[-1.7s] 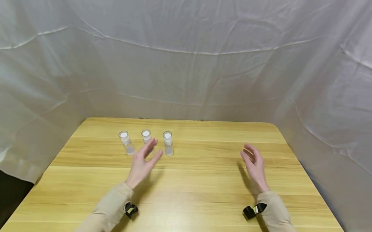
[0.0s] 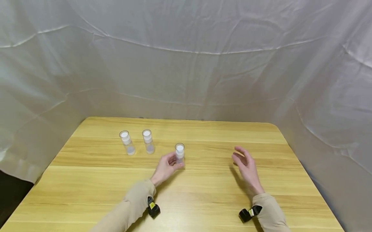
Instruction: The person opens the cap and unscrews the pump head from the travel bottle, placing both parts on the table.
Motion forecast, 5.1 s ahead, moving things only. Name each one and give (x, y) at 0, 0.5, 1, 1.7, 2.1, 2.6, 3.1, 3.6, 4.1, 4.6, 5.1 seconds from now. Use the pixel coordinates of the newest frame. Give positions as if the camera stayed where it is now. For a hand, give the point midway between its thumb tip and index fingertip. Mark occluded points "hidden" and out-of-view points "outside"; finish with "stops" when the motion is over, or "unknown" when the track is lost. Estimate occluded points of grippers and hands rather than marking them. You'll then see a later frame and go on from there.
clear travel bottle: (180, 159) (193, 171) stops
clear plastic cap: (180, 148) (194, 160) (194, 162) (195, 162) (195, 162) (198, 155) (220, 149) (232, 152) stops
white pump head: (180, 151) (194, 163) stops
left hand: (184, 159) (198, 172) stops
right hand: (235, 151) (211, 156) (195, 165) (194, 165) (194, 165) (198, 158) (218, 149) (233, 151) (233, 150) (234, 149) (235, 147)

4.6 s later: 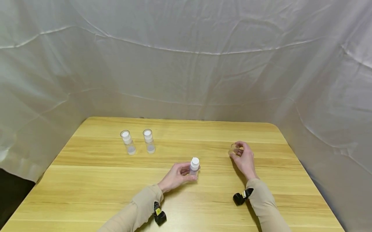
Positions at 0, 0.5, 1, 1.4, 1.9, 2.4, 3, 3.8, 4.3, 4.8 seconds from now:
right hand: (234, 149) (235, 147) (209, 157) (196, 164) (194, 164) stops

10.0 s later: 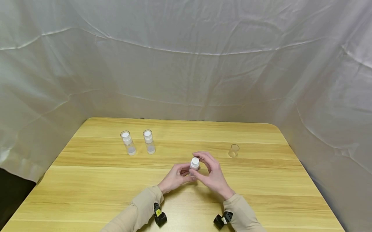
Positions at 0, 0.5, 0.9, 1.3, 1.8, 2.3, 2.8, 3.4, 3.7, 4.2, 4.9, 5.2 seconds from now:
clear travel bottle: (194, 173) (193, 173) (194, 173) (194, 173) (193, 171) (194, 171) (194, 171) (194, 171) (194, 171) (194, 171) (190, 162) (188, 152)
white pump head: (195, 164) (195, 164) (195, 164) (195, 164) (199, 158) (213, 150) stops
left hand: (199, 172) (199, 172) (199, 172) (199, 173) (199, 173) (199, 173) (199, 173) (199, 173) (199, 173) (199, 173) (195, 162) (192, 153)
right hand: (193, 163) (193, 164) (193, 164) (193, 165) (199, 157) (214, 149) (216, 149) (215, 149) (217, 147) (218, 154) (215, 156) (215, 159)

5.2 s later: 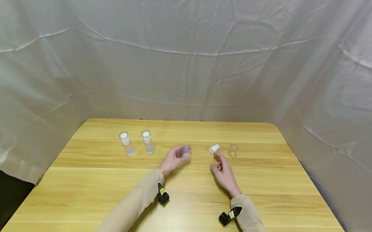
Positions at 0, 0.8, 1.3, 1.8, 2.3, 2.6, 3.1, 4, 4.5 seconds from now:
clear travel bottle: (187, 152) (186, 143) stops
clear travel bottle with white pump: (148, 143) (148, 143) (148, 143) (148, 143) (148, 143) (148, 143) (148, 143) (148, 143) (158, 149)
clear plastic cap: (146, 135) (146, 135) (146, 135) (146, 135) (146, 135) (146, 135) (146, 135) (146, 135) (158, 141)
left hand: (191, 153) (190, 143) (185, 137) (161, 132) (151, 131) (149, 132) (147, 135) (152, 142) (164, 150)

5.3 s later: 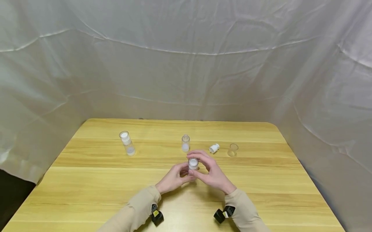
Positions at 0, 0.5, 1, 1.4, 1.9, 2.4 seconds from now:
clear plastic cap: (193, 163) (193, 164) (192, 164) (193, 164) (193, 164) (208, 151)
right hand: (189, 166) (190, 166) (190, 166) (190, 165) (190, 164) (206, 152)

